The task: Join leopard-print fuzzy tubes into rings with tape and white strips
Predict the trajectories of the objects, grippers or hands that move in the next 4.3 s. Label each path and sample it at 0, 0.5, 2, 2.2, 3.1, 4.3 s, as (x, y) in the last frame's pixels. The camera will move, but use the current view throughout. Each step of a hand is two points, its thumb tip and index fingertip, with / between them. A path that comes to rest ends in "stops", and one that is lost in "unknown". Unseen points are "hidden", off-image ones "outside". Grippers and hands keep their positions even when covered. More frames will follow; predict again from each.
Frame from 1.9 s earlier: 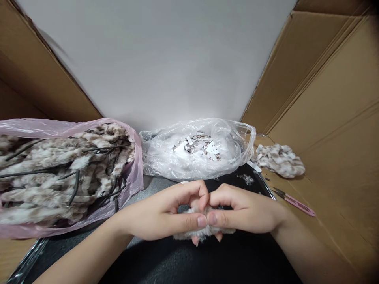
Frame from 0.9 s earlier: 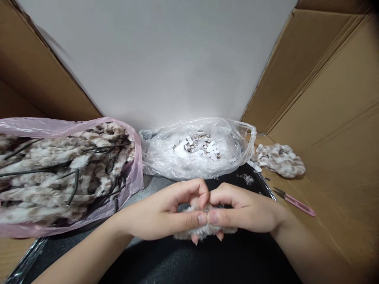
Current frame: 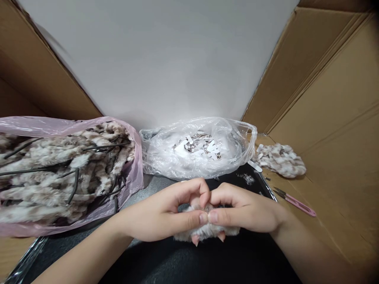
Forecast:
leopard-print fuzzy ring: (207, 229) (208, 232) (209, 234) (209, 234) (214, 225) (206, 212)
left hand: (211, 215)/(199, 211) (210, 219)/(199, 212) (210, 218)/(199, 212) (212, 218)/(200, 212) (212, 216)/(199, 211) (212, 206)/(199, 233)
right hand: (204, 219)/(205, 233) (207, 221)/(209, 233) (207, 222)/(210, 232) (206, 222)/(202, 232) (207, 211)/(217, 230) (204, 207)/(217, 211)

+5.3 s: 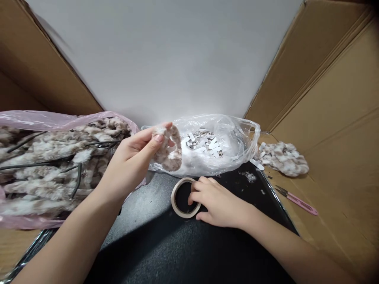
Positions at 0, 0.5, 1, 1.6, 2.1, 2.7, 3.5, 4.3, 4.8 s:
leopard-print fuzzy ring: (168, 148) (172, 152) (202, 181) (186, 156) (183, 157) (190, 165) (181, 170) (177, 202) (172, 170)
roll of white tape: (186, 197) (192, 189) (209, 195) (198, 171) (199, 174) (201, 179) (187, 184) (186, 193) (176, 176)
strip of white tape: hidden hidden hidden hidden hidden hidden (213, 177) (220, 172) (220, 187)
left hand: (164, 136)/(170, 125) (157, 138)/(160, 141) (202, 206)/(192, 218) (203, 189)/(198, 188) (203, 192)/(197, 190) (205, 199)/(193, 204) (189, 186)/(178, 202) (184, 184)/(171, 199) (184, 180)/(160, 191)
right hand: (197, 218)/(191, 209) (199, 197)/(199, 196) (223, 196)/(219, 191) (208, 181)/(213, 171) (207, 183)/(214, 179) (214, 178)/(220, 176) (221, 171)/(232, 166) (239, 161)/(245, 156) (251, 181)/(261, 181)

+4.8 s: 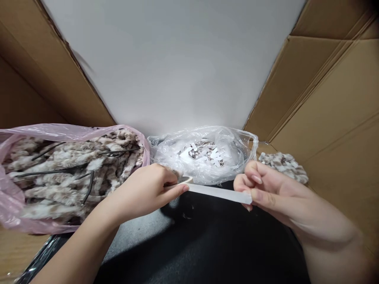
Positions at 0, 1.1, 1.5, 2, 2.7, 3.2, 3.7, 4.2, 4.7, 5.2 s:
leopard-print fuzzy ring: (176, 177) (181, 173) (191, 181) (185, 180) (193, 176) (188, 177) (125, 151) (172, 193) (196, 179) (200, 188)
roll of white tape: (181, 184) (184, 187) (191, 198) (187, 194) (194, 193) (190, 198) (144, 196) (173, 200) (181, 210) (181, 210)
strip of white tape: (220, 193) (203, 187) (204, 196) (214, 204) (218, 210) (205, 210) (217, 231) (225, 180) (255, 140) (215, 191)
left hand: (187, 187)/(166, 198) (186, 190)/(172, 199) (191, 205)/(177, 212) (191, 198)/(178, 208) (200, 189)/(174, 205) (195, 192)/(160, 213) (155, 193)/(129, 219) (188, 212)/(183, 210) (183, 167)/(185, 163) (199, 166)/(208, 171)
right hand: (247, 187)/(256, 188) (213, 183)/(213, 174) (206, 201)/(207, 193) (211, 198)/(206, 200) (212, 201)/(225, 218) (214, 211)/(220, 228) (231, 216)/(231, 233) (226, 182)/(221, 174) (270, 157)/(264, 143) (208, 181)/(209, 188)

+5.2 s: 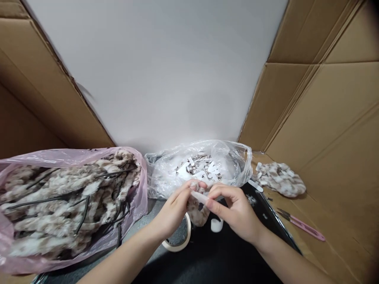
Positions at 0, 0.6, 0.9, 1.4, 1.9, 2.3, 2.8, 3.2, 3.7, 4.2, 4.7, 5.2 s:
leopard-print fuzzy ring: (198, 208) (199, 207) (200, 208) (208, 204) (204, 208) (215, 222) (229, 231) (226, 221) (222, 221) (210, 231) (206, 210) (199, 227)
strip of white tape: (212, 211) (220, 234) (221, 236) (220, 227) (216, 223) (212, 238) (211, 216) (213, 204) (212, 199) (212, 201) (210, 208) (213, 224)
left hand: (197, 185)/(206, 189) (206, 195)/(199, 186) (205, 194)/(194, 198) (209, 200)/(204, 196) (205, 195)/(203, 198) (218, 219)/(215, 224) (219, 237)/(227, 243) (216, 228)/(224, 233) (218, 220)/(218, 228) (220, 221)/(210, 221) (215, 212)/(207, 238) (210, 207)/(211, 228)
right hand: (205, 201)/(206, 208) (205, 204)/(208, 212) (204, 205)/(208, 214) (207, 197)/(215, 212) (205, 208)/(208, 211) (218, 190)/(214, 198) (210, 221)/(204, 204) (211, 204)/(213, 183) (211, 208)/(216, 186) (213, 222)/(219, 195) (216, 218)/(216, 202) (226, 224)/(214, 216)

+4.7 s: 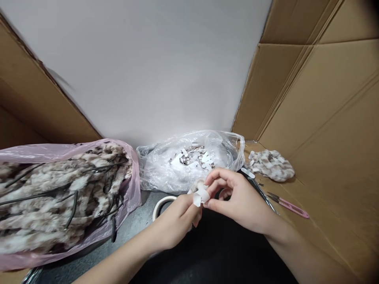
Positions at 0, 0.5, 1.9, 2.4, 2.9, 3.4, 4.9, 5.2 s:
leopard-print fuzzy ring: (197, 197) (189, 213) (211, 209) (214, 203) (217, 204) (218, 208) (199, 198) (199, 204)
strip of white tape: (201, 195) (203, 210) hidden hidden (203, 186) (198, 216) (188, 213) (183, 217)
left hand: (206, 199)/(198, 223) (200, 194)/(201, 213) (200, 204)/(198, 205) (204, 201)/(203, 206) (206, 204)/(208, 204) (205, 198)/(200, 198) (197, 193)/(198, 191) (200, 193)/(195, 197)
right hand: (206, 204)/(206, 189) (216, 209)/(203, 202) (197, 199)/(198, 201) (200, 190)/(204, 174) (201, 191)/(210, 171) (201, 187)/(212, 171) (199, 220)/(193, 216) (199, 249)/(191, 216)

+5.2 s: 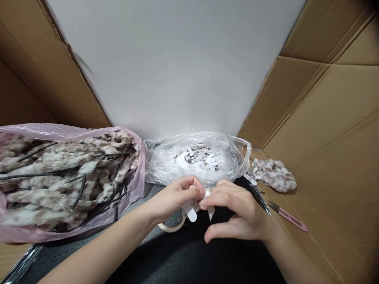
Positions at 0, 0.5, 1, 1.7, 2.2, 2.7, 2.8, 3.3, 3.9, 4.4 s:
leopard-print fuzzy ring: (207, 201) (210, 199) (216, 198) (221, 207) (223, 205) (229, 212) (228, 211) (219, 196) (212, 196) (205, 213)
strip of white tape: (191, 211) (207, 211) hidden hidden (211, 190) (216, 202) (217, 197) (212, 196) (209, 192) (207, 197)
left hand: (208, 191)/(202, 194) (203, 204)/(203, 200) (208, 198)/(208, 201) (215, 209)/(214, 215) (211, 201)/(212, 205) (214, 207)/(213, 207) (214, 206)/(213, 205) (209, 198)/(209, 201) (205, 193)/(202, 190) (203, 193)/(205, 209)
right hand: (205, 244)/(202, 211) (207, 209)/(207, 198) (214, 220)/(204, 195) (209, 201)/(208, 185) (210, 193)/(216, 177) (213, 192)/(218, 179) (218, 189)/(223, 184) (219, 196)/(224, 194) (214, 192)/(214, 199) (214, 192)/(212, 202)

